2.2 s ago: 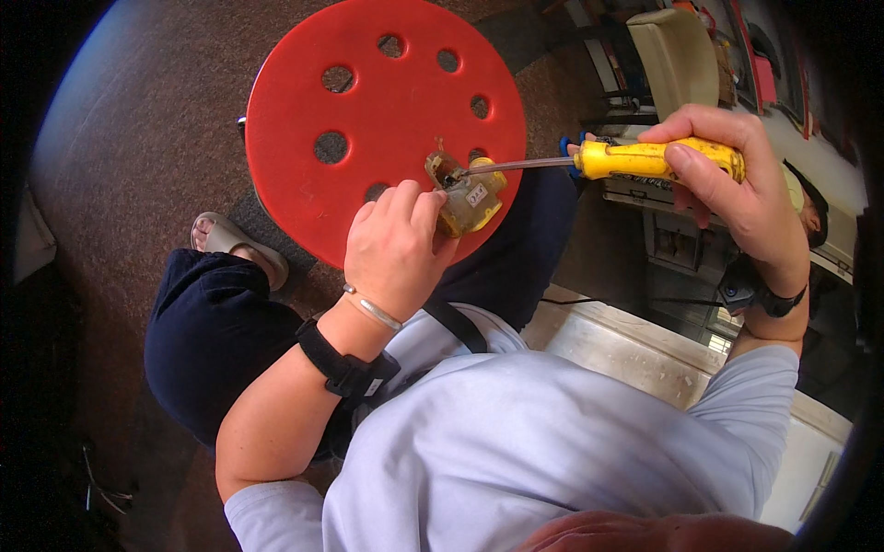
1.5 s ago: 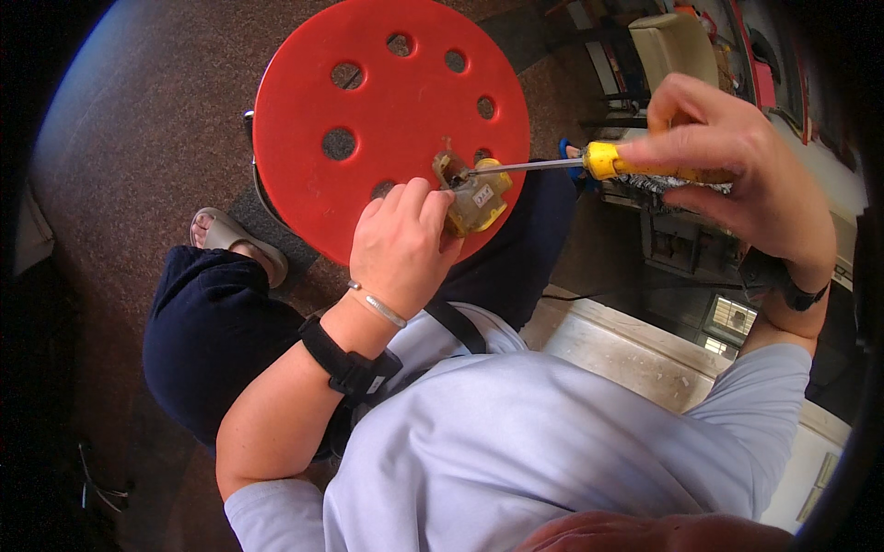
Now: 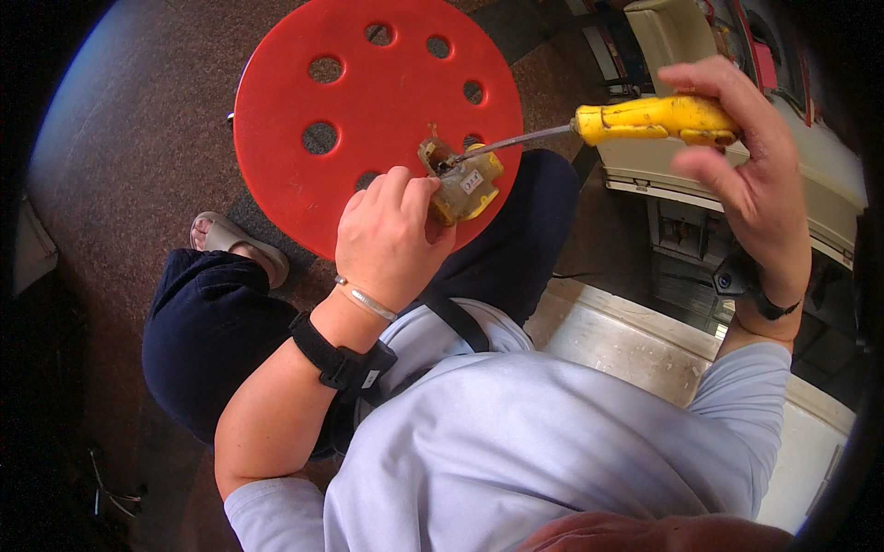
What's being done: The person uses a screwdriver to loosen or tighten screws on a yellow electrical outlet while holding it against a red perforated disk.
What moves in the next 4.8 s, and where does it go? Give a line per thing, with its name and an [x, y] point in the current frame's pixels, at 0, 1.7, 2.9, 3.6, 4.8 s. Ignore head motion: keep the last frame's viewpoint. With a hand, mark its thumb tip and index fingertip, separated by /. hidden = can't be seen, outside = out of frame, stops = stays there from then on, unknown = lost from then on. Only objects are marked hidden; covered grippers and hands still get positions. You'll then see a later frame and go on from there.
yellow-handled screwdriver: [602, 123] [606, 139] [608, 147] [603, 151] [604, 139]
right hand: [685, 149]/[669, 85] [680, 156]/[676, 96] [697, 174]/[695, 139] [674, 159]/[688, 134] [697, 159]/[682, 86]

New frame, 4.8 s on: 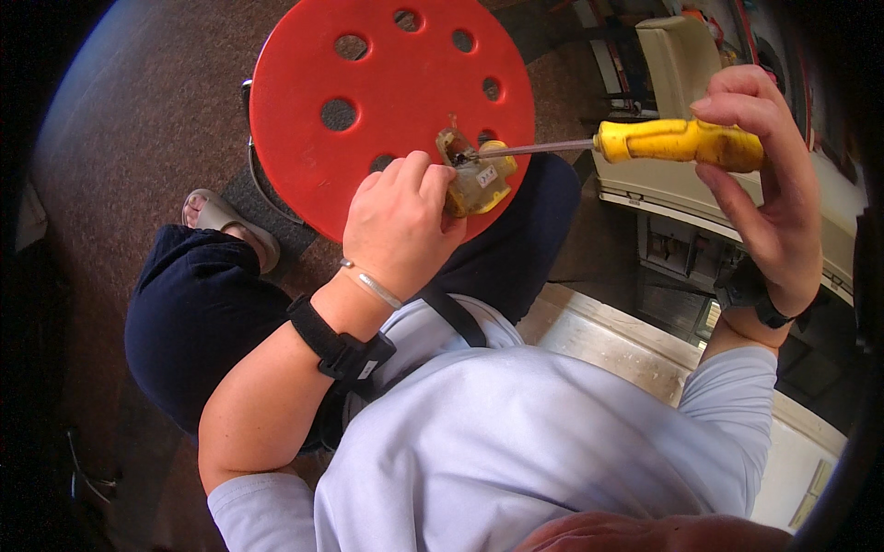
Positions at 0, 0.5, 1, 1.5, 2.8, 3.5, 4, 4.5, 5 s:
yellow-handled screwdriver: [619, 141] [615, 142] [611, 135] [614, 129] [621, 139] [623, 152] [624, 150] [679, 110] [539, 130]
left hand: [449, 213]/[448, 179] [448, 212]/[447, 178] [448, 211]/[446, 178] [447, 210]/[445, 177] [447, 209]/[445, 175] [448, 209]/[443, 176] [448, 209]/[443, 176] [448, 213]/[443, 177] [447, 155]/[466, 147]
right hand: [706, 166]/[697, 97] [708, 190]/[703, 103] [715, 159]/[706, 86] [706, 151]/[698, 95] [708, 159]/[695, 118] [706, 163]/[701, 117] [706, 179]/[709, 122] [726, 135]/[702, 110] [512, 179]/[502, 147]

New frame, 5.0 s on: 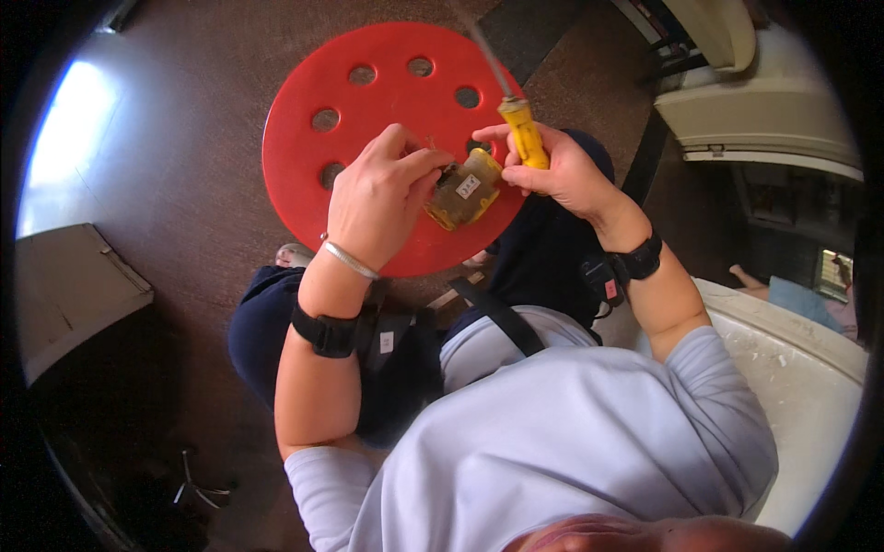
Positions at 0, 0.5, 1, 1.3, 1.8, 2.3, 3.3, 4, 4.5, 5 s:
yellow-handled screwdriver: [518, 117] [488, 121] [488, 120] [539, 115] [590, 125] [559, 116] [559, 118] [511, 128] [481, 111] [485, 111]
left hand: [430, 177]/[444, 164] [435, 177]/[443, 173] [437, 176]/[436, 168] [450, 226]/[414, 198] [460, 226]/[435, 198] stops
right hand: [508, 175]/[491, 147] [492, 188]/[478, 154] [493, 184]/[478, 153] [573, 148]/[565, 127] [667, 125]/[673, 78] [636, 112]/[642, 65] [634, 107]/[641, 62] [604, 97]/[576, 16] [554, 51]/outside [573, 76]/[496, 1]

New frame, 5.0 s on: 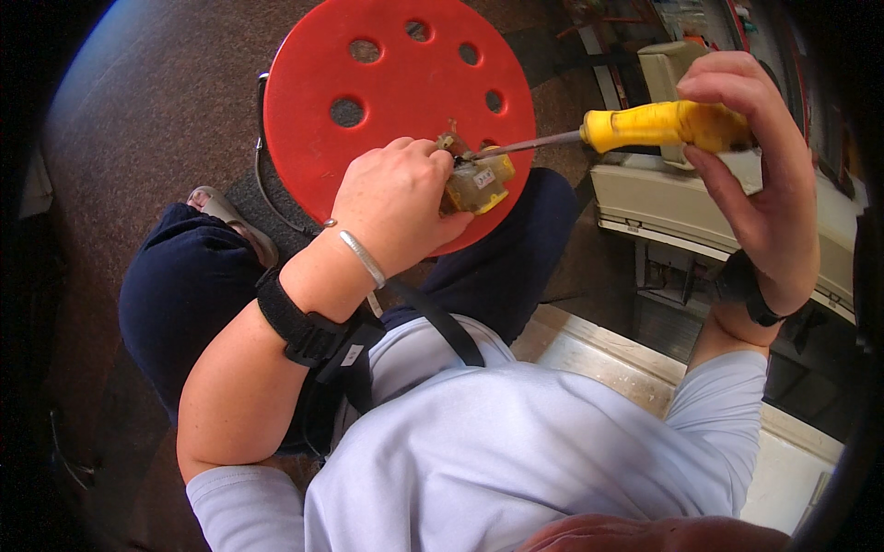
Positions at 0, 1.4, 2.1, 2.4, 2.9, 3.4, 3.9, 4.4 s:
yellow-handled screwdriver: [605, 130] [610, 139] [609, 133] [611, 134] [633, 125] [626, 133] [620, 140] [693, 153]
yellow translucent electrical outlet: [477, 179] [474, 177] [476, 179] [470, 182] [470, 182] [470, 182] [472, 185] [495, 167]
small dark screw: hidden hidden hidden hidden [473, 142] [431, 120] [426, 113] [426, 113]
left hand: [453, 211]/[435, 181] [453, 210]/[433, 180] [451, 185]/[436, 163] [447, 155]/[455, 145] [453, 142]/[452, 130] [427, 129]/[412, 123] [453, 218]/[428, 182] [445, 200]/[454, 161]
right hand: [688, 149]/[681, 78] [709, 132]/[692, 68] [698, 144]/[686, 103] [700, 149]/[693, 106] [716, 131]/[713, 100] unknown

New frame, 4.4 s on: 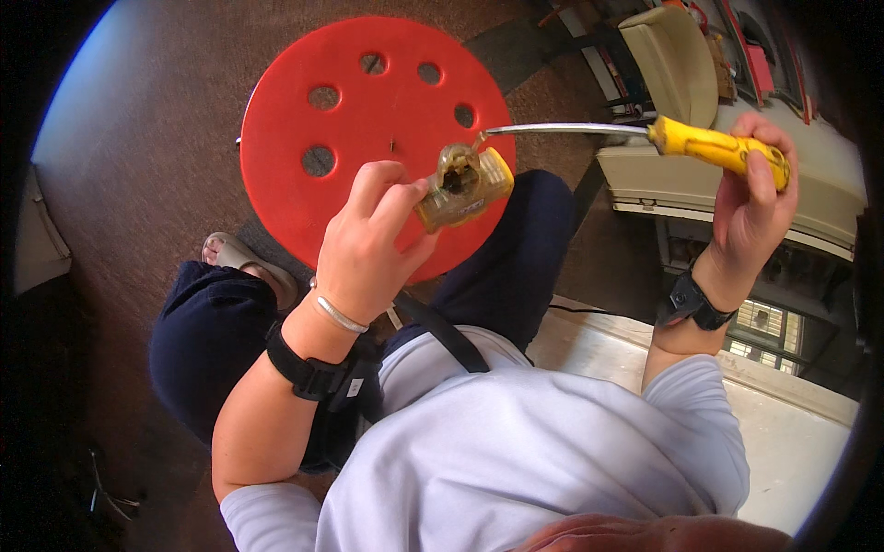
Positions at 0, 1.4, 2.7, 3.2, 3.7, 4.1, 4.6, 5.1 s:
yellow-handled screwdriver: [670, 135] [652, 210] [679, 193] [676, 195] [676, 188] [680, 193] [657, 199] [639, 203]
yellow translucent electrical outlet: [463, 189] [453, 185] [450, 171] [441, 160] [443, 157] [444, 142] [437, 139] [433, 144]
left hand: [423, 227]/[422, 192] [402, 217]/[410, 183] [432, 217]/[408, 173] [427, 206]/[405, 162] [430, 204]/[408, 168] [398, 172]/[409, 163] [393, 169]/[397, 167] [395, 170]/[395, 174]
right hand: [754, 154]/[755, 125] [732, 242]/[749, 224] [750, 227]/[753, 205] [747, 225]/[749, 208] [747, 220]/[748, 204] [753, 225]/[750, 206] [732, 239]/[744, 223] [693, 240]/[713, 229]

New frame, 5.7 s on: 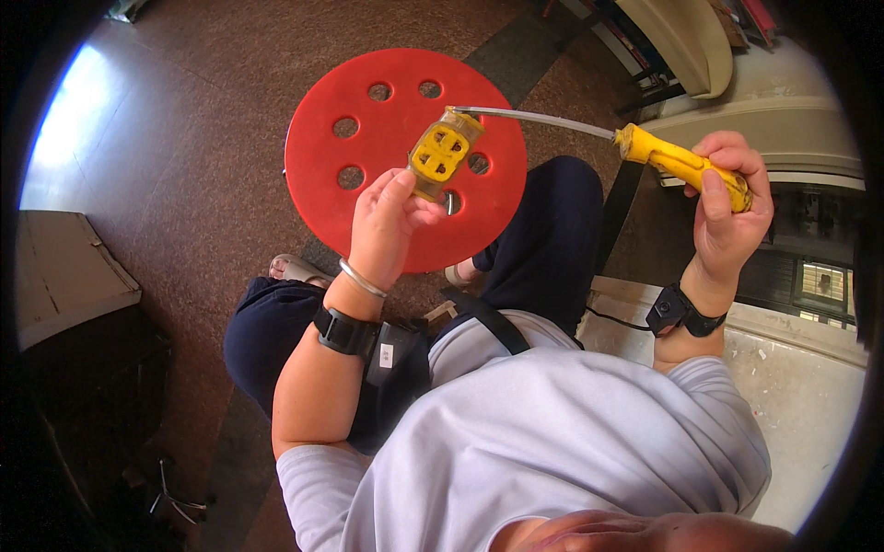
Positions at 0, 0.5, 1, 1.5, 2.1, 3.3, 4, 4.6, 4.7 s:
yellow-handled screwdriver: [638, 144] [631, 160] [640, 155] [643, 157] [647, 153] [617, 139] stops
left hand: [403, 172]/[424, 174] [407, 170]/[426, 174] [406, 173]/[426, 176] [413, 176]/[426, 173] [388, 170]/[424, 161] [387, 166]/[437, 193] [394, 170]/[436, 198] stops
right hand: [707, 171]/[714, 159] [703, 180]/[711, 167] [710, 180]/[717, 167] [712, 182]/[721, 172] [714, 182]/[722, 173] [682, 162]/[686, 152] stops

